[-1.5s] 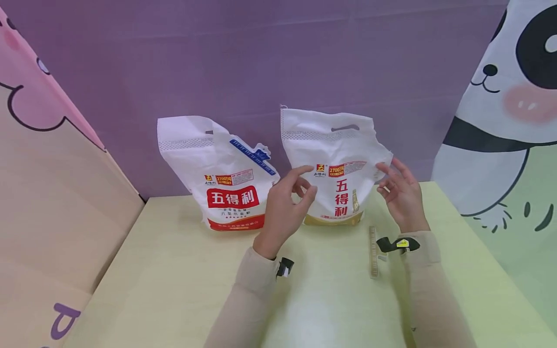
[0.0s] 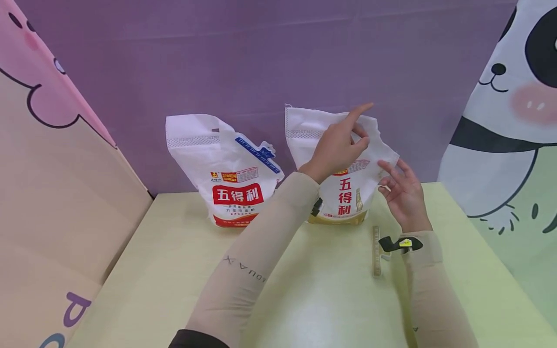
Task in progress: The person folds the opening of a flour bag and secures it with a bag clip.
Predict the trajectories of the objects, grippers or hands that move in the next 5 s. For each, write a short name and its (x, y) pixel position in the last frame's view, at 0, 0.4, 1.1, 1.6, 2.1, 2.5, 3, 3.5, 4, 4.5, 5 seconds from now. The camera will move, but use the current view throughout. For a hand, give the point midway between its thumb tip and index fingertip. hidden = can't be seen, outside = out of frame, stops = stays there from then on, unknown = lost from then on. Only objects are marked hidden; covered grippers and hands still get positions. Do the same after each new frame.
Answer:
left hand: (360, 124) (363, 127) (360, 128) (361, 130) (353, 130) (349, 130) (345, 130) (345, 133) (351, 141) stops
right hand: (381, 163) (381, 163) (381, 167) (383, 167) (377, 169) (375, 170) (373, 170) stops

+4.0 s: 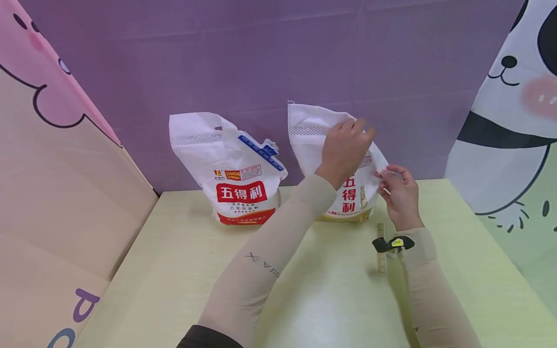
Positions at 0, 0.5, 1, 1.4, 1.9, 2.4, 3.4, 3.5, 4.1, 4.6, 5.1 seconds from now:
right hand: (373, 169) (373, 169) (373, 169) (374, 166) (372, 168) (374, 165) (367, 156) (368, 158) (375, 166) stops

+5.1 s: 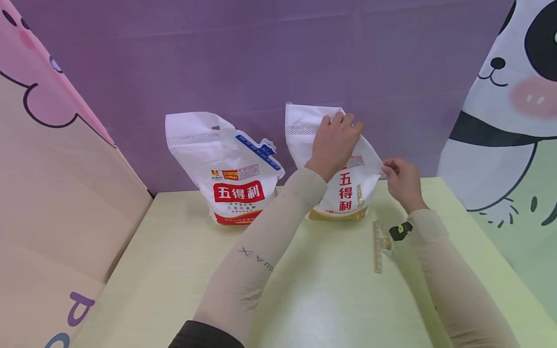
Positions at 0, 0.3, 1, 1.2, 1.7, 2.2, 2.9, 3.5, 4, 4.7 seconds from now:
translucent gold bag clip: (379, 246) (379, 246) (379, 246) (379, 246) (379, 246) (379, 246) (379, 247) (384, 245) (385, 230) (390, 206)
right hand: (373, 166) (374, 167) (381, 184) (382, 197) (377, 218) (373, 238) (375, 244) (376, 235) (377, 226) (387, 204)

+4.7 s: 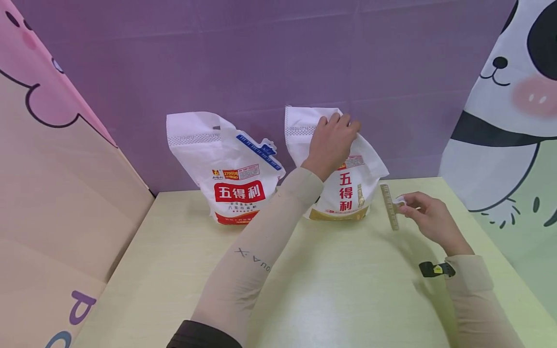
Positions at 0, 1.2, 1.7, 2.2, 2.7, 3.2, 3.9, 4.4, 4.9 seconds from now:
translucent gold bag clip: (391, 206) (401, 189) (397, 177) (397, 163) (393, 154) (388, 153) (382, 153) (376, 153) (373, 154)
right hand: (388, 204) (400, 190) (398, 178) (399, 164) (394, 154) (389, 151) (382, 150) (377, 149) (373, 149)

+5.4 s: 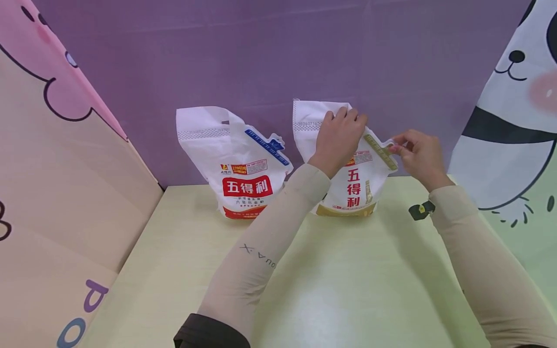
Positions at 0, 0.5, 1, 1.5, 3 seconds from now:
left hand: (351, 129) (351, 129) (351, 130) (353, 131) (305, 193)
right hand: (381, 146) (380, 147) (379, 149) (378, 147) (368, 182)

